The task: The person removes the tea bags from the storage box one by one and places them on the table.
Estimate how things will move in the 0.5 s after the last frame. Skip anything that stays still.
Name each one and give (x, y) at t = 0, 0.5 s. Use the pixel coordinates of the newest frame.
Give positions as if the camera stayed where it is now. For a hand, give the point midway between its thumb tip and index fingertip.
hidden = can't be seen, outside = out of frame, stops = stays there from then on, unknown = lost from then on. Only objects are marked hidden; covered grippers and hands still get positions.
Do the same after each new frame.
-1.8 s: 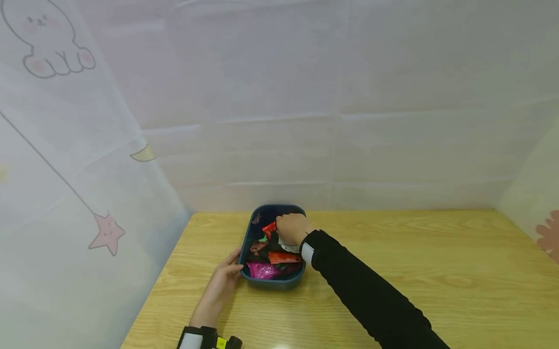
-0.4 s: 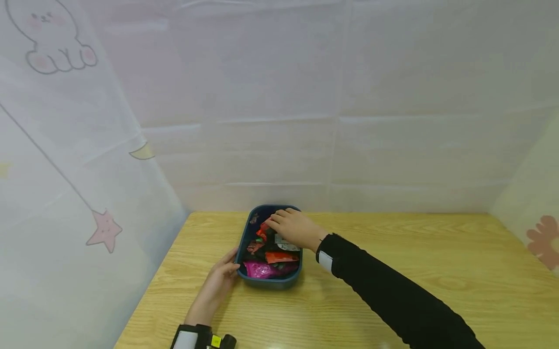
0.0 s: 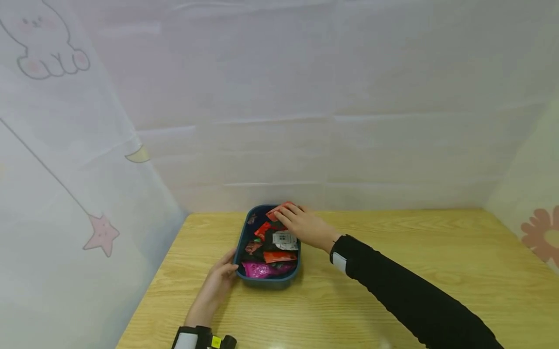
red and black tea bag: (279, 211) (306, 206)
right hand: (289, 222) (316, 215)

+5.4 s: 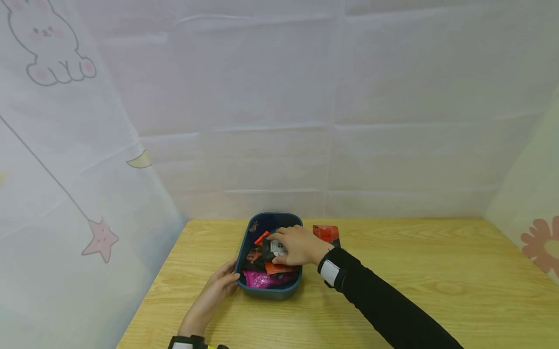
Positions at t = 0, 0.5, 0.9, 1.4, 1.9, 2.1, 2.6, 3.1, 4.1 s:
black and white tea bag: (276, 249) (288, 247) (306, 245) (330, 242) (348, 238) (353, 237) (358, 237) (356, 238) (353, 242)
right hand: (275, 251) (286, 251) (308, 247) (332, 243) (350, 240) (355, 239) (361, 239) (359, 240) (344, 226)

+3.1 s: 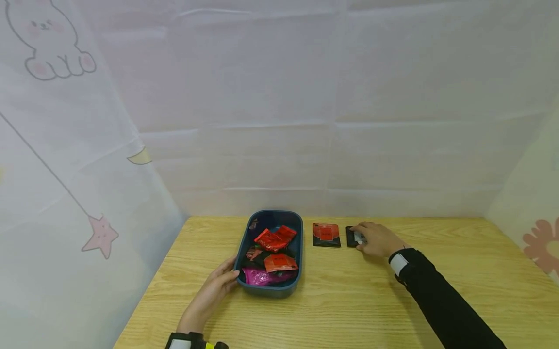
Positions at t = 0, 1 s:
right hand: (360, 239) (344, 224)

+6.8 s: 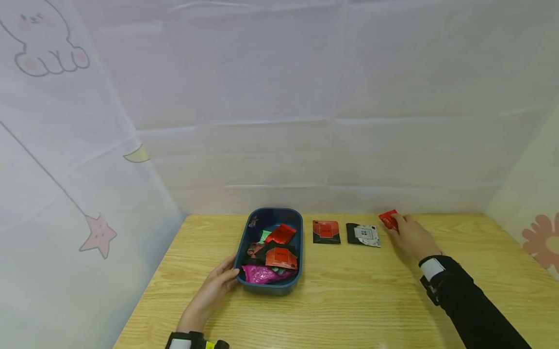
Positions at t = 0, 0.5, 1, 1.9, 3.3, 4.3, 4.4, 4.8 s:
small shiny red tea bag: (390, 219) (389, 224) (389, 224) (387, 226) (396, 228) stops
right hand: (399, 225) (399, 231) (399, 233) (394, 231) (318, 226) (274, 256) stops

